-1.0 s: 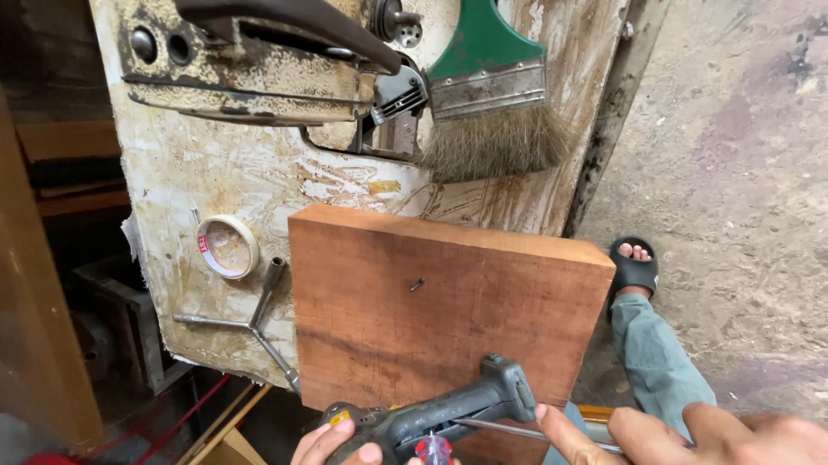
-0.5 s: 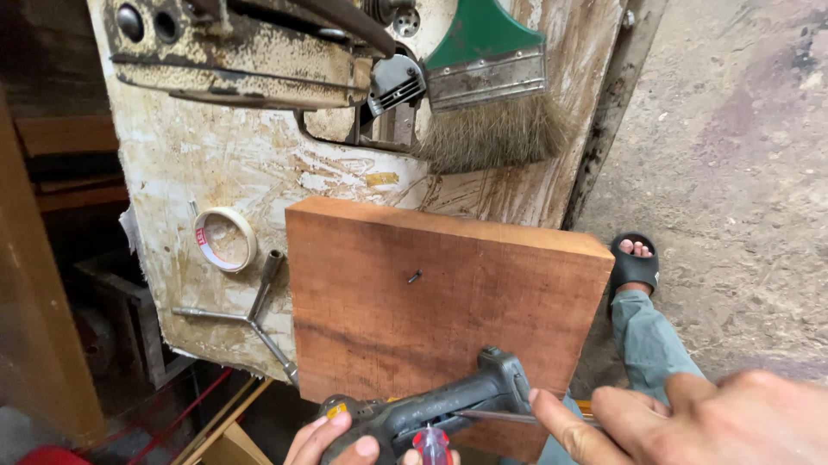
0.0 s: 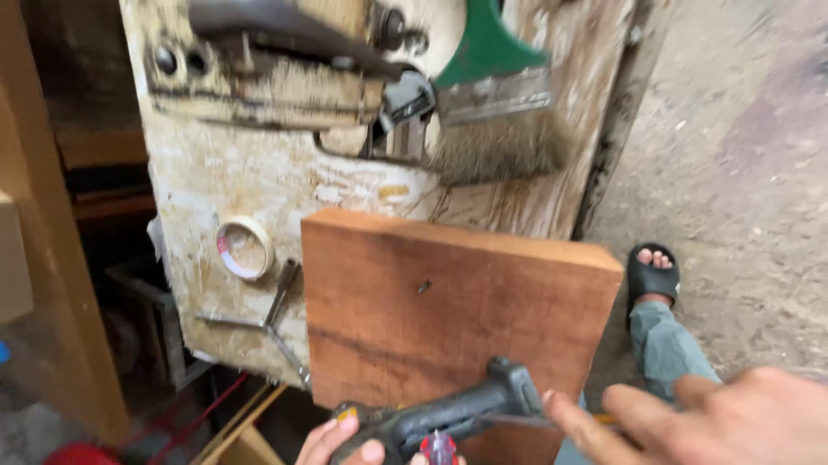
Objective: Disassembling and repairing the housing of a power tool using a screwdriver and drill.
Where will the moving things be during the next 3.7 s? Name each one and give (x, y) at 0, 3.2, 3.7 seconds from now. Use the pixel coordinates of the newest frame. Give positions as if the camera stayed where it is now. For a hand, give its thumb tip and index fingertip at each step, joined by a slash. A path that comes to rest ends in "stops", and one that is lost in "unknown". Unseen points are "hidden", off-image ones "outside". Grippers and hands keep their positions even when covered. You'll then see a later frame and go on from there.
dark gray cordless drill: (424, 420) (414, 450) (418, 449)
long flathead screwdriver with orange handle: (537, 421) (480, 392) (481, 388)
screwdriver with purple and red handle: (439, 448) outside outside
left hand: (373, 446)/(356, 442) outside outside
right hand: (653, 447)/(552, 402) (510, 463)/(505, 385) (507, 463)/(504, 384)

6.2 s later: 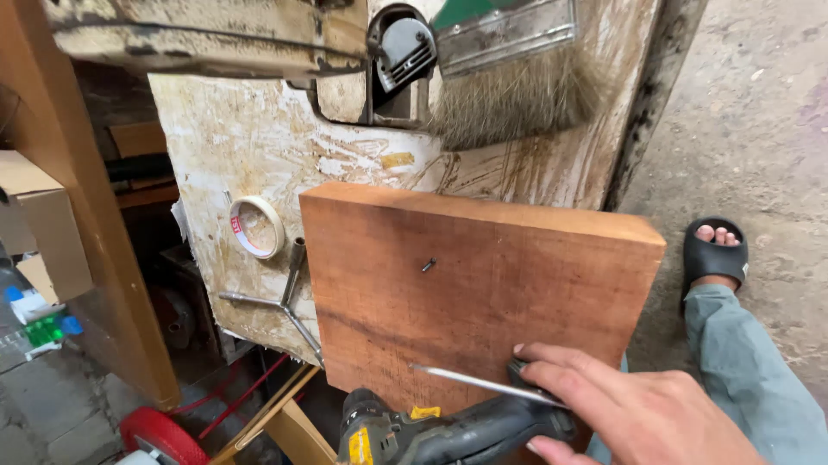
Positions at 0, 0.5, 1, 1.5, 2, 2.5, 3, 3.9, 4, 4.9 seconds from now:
dark gray cordless drill: (446, 435) (449, 424) (448, 423) (486, 426) (503, 424) (501, 430) (494, 430) (502, 445) (502, 457) (494, 462)
long flathead screwdriver with orange handle: (511, 390) (512, 387) (511, 383) (515, 386) (523, 381) (530, 387) (531, 381) outside outside outside
screwdriver with purple and red handle: hidden (454, 461) (450, 455) (454, 459) (459, 464) outside outside hidden hidden outside
right hand: (542, 446)/(536, 373) (541, 440)/(541, 371) (543, 444)/(541, 368) (547, 441)/(540, 368) (553, 450)/(547, 364) (558, 453)/(551, 371) (561, 448)/(554, 366) outside outside outside

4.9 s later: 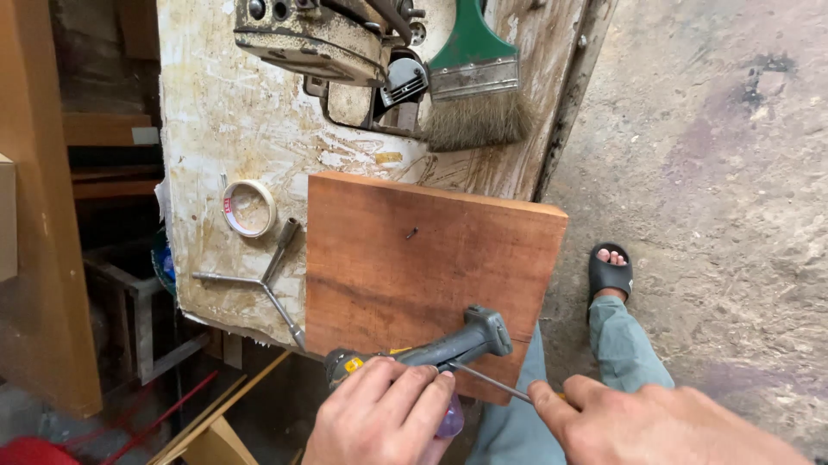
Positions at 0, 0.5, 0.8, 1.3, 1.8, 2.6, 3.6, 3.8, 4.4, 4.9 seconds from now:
dark gray cordless drill: (430, 354) (435, 350) (429, 350) (436, 350) (440, 342) (452, 340) (442, 337) (442, 340) (444, 339) (454, 344)
long flathead screwdriver with orange handle: (511, 391) (507, 383) (500, 388) (496, 409) (494, 395) (490, 395) (483, 391) (480, 395) (478, 398) (509, 380)
screwdriver with purple and red handle: (449, 417) (431, 418) (433, 413) (434, 415) (436, 402) (435, 396) (429, 376) (425, 382) (428, 379) (437, 378)
left hand: (442, 407)/(442, 375) (430, 432)/(450, 390) (432, 410)/(442, 373) (437, 397)/(436, 369) (446, 384)/(439, 360) (436, 398)/(453, 360) (431, 383)/(436, 355) (429, 388)/(436, 357) (432, 388)/(440, 354) (441, 388)/(448, 357)
right hand: (596, 450)/(545, 387) (582, 459)/(546, 384) (575, 455)/(538, 393) (569, 449)/(530, 416) (548, 440)/(519, 391) (543, 441)/(516, 396) (543, 433)/(510, 380) (539, 433)/(505, 383) (538, 438)/(501, 386) (560, 417)/(553, 400)

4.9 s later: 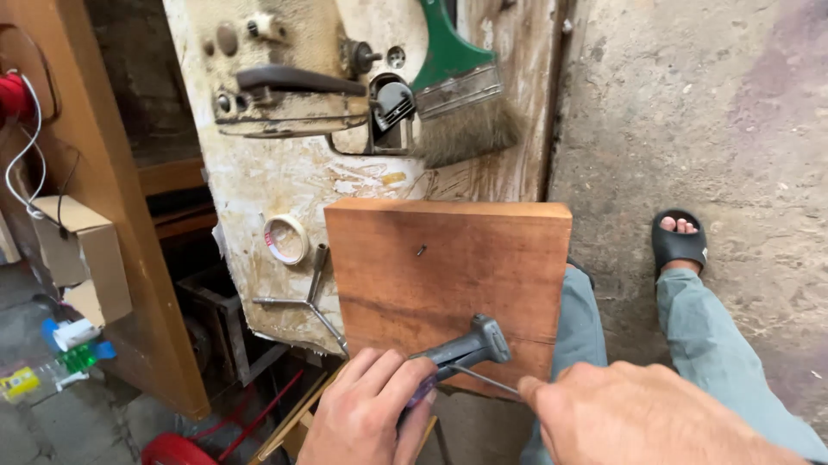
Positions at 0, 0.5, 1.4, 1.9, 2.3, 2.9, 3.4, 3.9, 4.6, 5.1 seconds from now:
screwdriver with purple and red handle: (422, 390) (415, 388) (417, 398) (416, 396) (415, 391) (420, 395) (413, 399) (412, 400) (424, 373) (429, 385)
right hand: (554, 423)/(554, 406) (553, 421)/(568, 420) (552, 448)/(533, 395) (552, 447)/(524, 390) (547, 436)/(521, 388) (546, 432)/(518, 386) (546, 436)/(519, 389) (544, 431)/(517, 388) (544, 420)/(525, 384) (603, 441)/(566, 377)

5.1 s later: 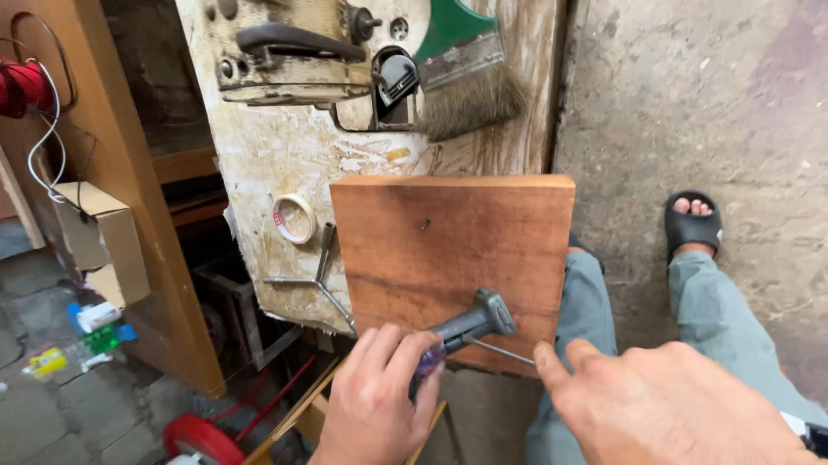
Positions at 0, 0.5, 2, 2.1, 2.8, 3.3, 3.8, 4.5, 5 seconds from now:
dark gray cordless drill: (448, 331) (438, 332) (427, 328) (432, 327) (417, 356) (425, 385) (393, 366) (384, 314) (380, 308)
long flathead screwdriver with orange handle: (517, 358) (500, 347) (478, 343) (481, 336) (521, 381) (520, 396) (604, 370) (592, 315) (615, 311)
screwdriver with purple and red handle: (430, 358) (428, 364) (419, 361) (415, 351) (432, 400) hidden hidden (330, 320) (330, 315)
left hand: (435, 371)/(431, 345) (432, 367)/(429, 341) (428, 356)/(417, 334) (428, 360)/(416, 337) (416, 413)/(414, 398) (373, 401)/(373, 372) (383, 407)/(365, 381) (403, 342)/(360, 312) (395, 341)/(356, 303)
right hand: (602, 416)/(567, 356) (581, 376)/(562, 347) (542, 382)/(547, 355) (545, 371)/(540, 352) (603, 418)/(559, 370) (609, 423)/(555, 378) (693, 389)/(642, 360) (699, 357)/(645, 298) (713, 329)/(662, 296)

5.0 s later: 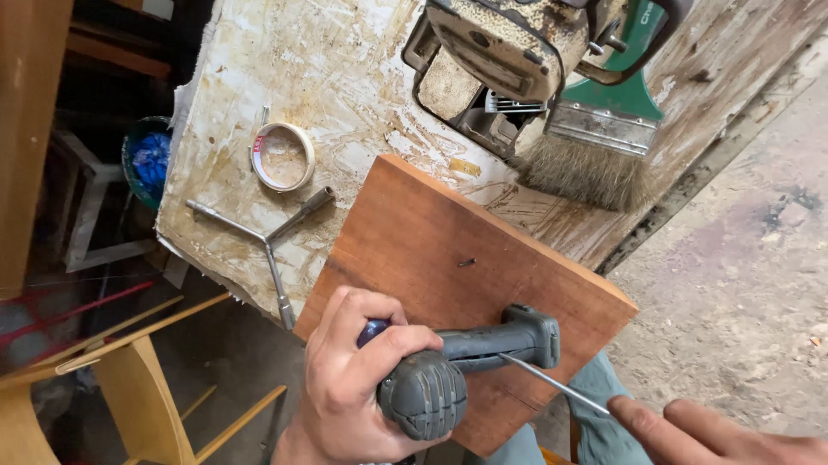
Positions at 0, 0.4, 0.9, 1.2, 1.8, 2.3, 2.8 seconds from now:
long flathead screwdriver with orange handle: (580, 398) (593, 390) (594, 394) (595, 380) (610, 399) (595, 363) (606, 397)
screwdriver with purple and red handle: (373, 332) (381, 333) (383, 331) (386, 327) (391, 330) (384, 331) (379, 311)
left hand: (448, 399)/(432, 340) (447, 391)/(437, 339) (451, 390)/(439, 341) (450, 390)/(438, 338) (459, 383)/(438, 337) (455, 391)/(430, 343) (455, 397)/(427, 336)
right hand: (663, 453)/(629, 405) (673, 414)/(630, 381) (676, 442)/(627, 390) (683, 425)/(630, 375) (692, 457)/(637, 401) (664, 386)/(616, 359) (666, 449)/(622, 392)

